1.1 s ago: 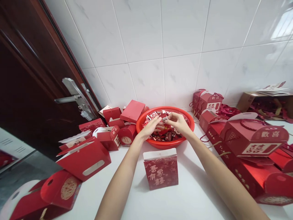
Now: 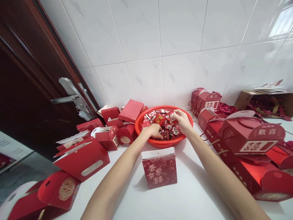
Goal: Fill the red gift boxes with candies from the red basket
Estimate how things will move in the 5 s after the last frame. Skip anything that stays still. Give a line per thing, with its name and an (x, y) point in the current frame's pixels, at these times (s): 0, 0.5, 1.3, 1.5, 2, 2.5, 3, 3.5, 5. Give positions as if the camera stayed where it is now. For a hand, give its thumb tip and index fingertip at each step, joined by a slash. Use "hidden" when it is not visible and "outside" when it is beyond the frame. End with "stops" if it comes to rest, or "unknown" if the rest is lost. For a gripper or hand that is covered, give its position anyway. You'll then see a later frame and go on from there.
left hand: (162, 140)/(161, 137) (164, 141)/(165, 135) (164, 140)/(164, 136) (163, 138)/(163, 135) (163, 121)/(161, 118) (167, 118)/(165, 119) (165, 116)/(164, 119) (167, 127)/(165, 126) (163, 118)/(160, 121)
right hand: (171, 116)/(173, 113) (170, 117)/(172, 113) (170, 117)/(172, 113) (171, 116)/(173, 113) (171, 114)/(173, 114) (167, 118)/(172, 114) (165, 122)/(167, 120) (172, 111)/(174, 114) (167, 114)/(171, 115)

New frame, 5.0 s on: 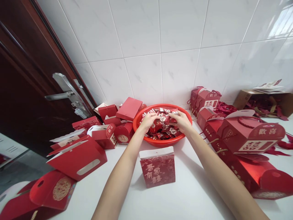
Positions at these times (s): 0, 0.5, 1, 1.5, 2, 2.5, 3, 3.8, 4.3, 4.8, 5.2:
left hand: (162, 117)/(158, 120) (163, 118)/(163, 118) (157, 121)/(160, 115) (157, 121)/(161, 119) (165, 139)/(164, 137) (167, 141)/(171, 131) (168, 140)/(172, 133) (170, 122)/(169, 118) (162, 114)/(160, 111) (155, 117)/(157, 113) (164, 133)/(170, 123)
right hand: (167, 113)/(170, 113) (163, 121)/(166, 116) (166, 117)/(171, 114) (168, 116)/(172, 115) (170, 115)/(173, 113) (170, 115)/(174, 112) (171, 114)/(174, 111) (173, 113)/(175, 111) (168, 113)/(171, 112) (171, 112)/(174, 111) (175, 111)/(177, 109)

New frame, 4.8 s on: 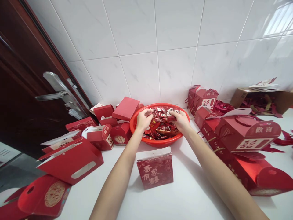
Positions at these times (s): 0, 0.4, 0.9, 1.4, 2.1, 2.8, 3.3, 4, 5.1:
left hand: (152, 117)/(154, 113) (162, 133)/(168, 123) (160, 121)/(163, 119) (160, 116)/(163, 112) (156, 125)/(163, 123) (161, 133)/(162, 119) (163, 126)/(164, 122) (167, 125)/(161, 126) (159, 120)/(163, 120)
right hand: (168, 112)/(171, 111) (173, 110)/(175, 109) (172, 110)/(174, 109) (167, 110)/(170, 111) (168, 111)/(171, 111) (170, 107)/(172, 110) (172, 106)/(173, 109) (172, 109)/(175, 109) (174, 107)/(177, 109)

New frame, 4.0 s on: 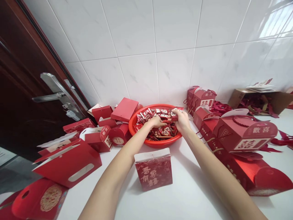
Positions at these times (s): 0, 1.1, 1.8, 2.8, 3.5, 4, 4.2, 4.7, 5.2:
handful of wrapped candies and snack packets: (176, 114) (177, 114) (177, 114) (168, 112) (173, 112) (174, 121) (168, 133) (164, 139) (153, 148)
left hand: (166, 126)/(160, 127) (158, 120)/(162, 121) (164, 124)/(168, 115) (157, 112)/(155, 107) (144, 159)/(150, 159) (147, 153)/(149, 152) (146, 156)/(150, 160) (148, 166)/(151, 149) (151, 168)/(152, 148)
right hand: (171, 110)/(174, 110) (173, 108)/(176, 110) (174, 108)/(177, 110) (168, 107)/(168, 108) (168, 109)/(169, 109) (167, 125)/(164, 123) (164, 139)/(158, 135) (160, 144)/(155, 143) (147, 158)/(144, 156)

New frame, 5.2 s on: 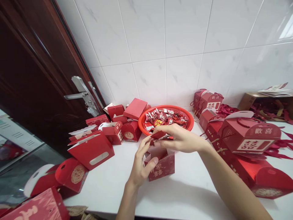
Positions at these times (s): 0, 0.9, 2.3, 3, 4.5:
dark red patterned gift box with gold characters: (161, 164) (161, 163) (162, 164) (219, 70) hidden
left hand: (158, 156)/(159, 140) (157, 155)/(160, 145) (153, 154)/(152, 148) (144, 152)/(143, 147) unknown
right hand: (155, 144)/(153, 143) (152, 133)/(155, 137) (162, 147)/(171, 151) (249, 70)/(243, 78) (194, 139)/(189, 138)

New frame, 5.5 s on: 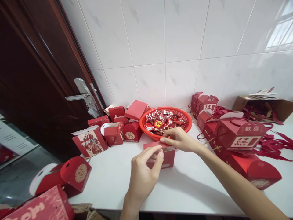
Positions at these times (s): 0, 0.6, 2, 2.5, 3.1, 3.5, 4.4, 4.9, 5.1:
left hand: (161, 153)/(164, 148) (154, 143)/(156, 140) (162, 120)/(162, 120) (168, 117)/(165, 115) (168, 119)/(163, 119) (169, 120)/(166, 118) (165, 116)/(160, 115) stops
right hand: (159, 141)/(165, 145) (160, 135)/(168, 143) (166, 117)/(174, 121) (164, 122)/(163, 115) (178, 128)/(173, 121) (170, 115)/(170, 114) (176, 123)/(171, 124) (172, 121)/(171, 123) (174, 113)/(176, 114)

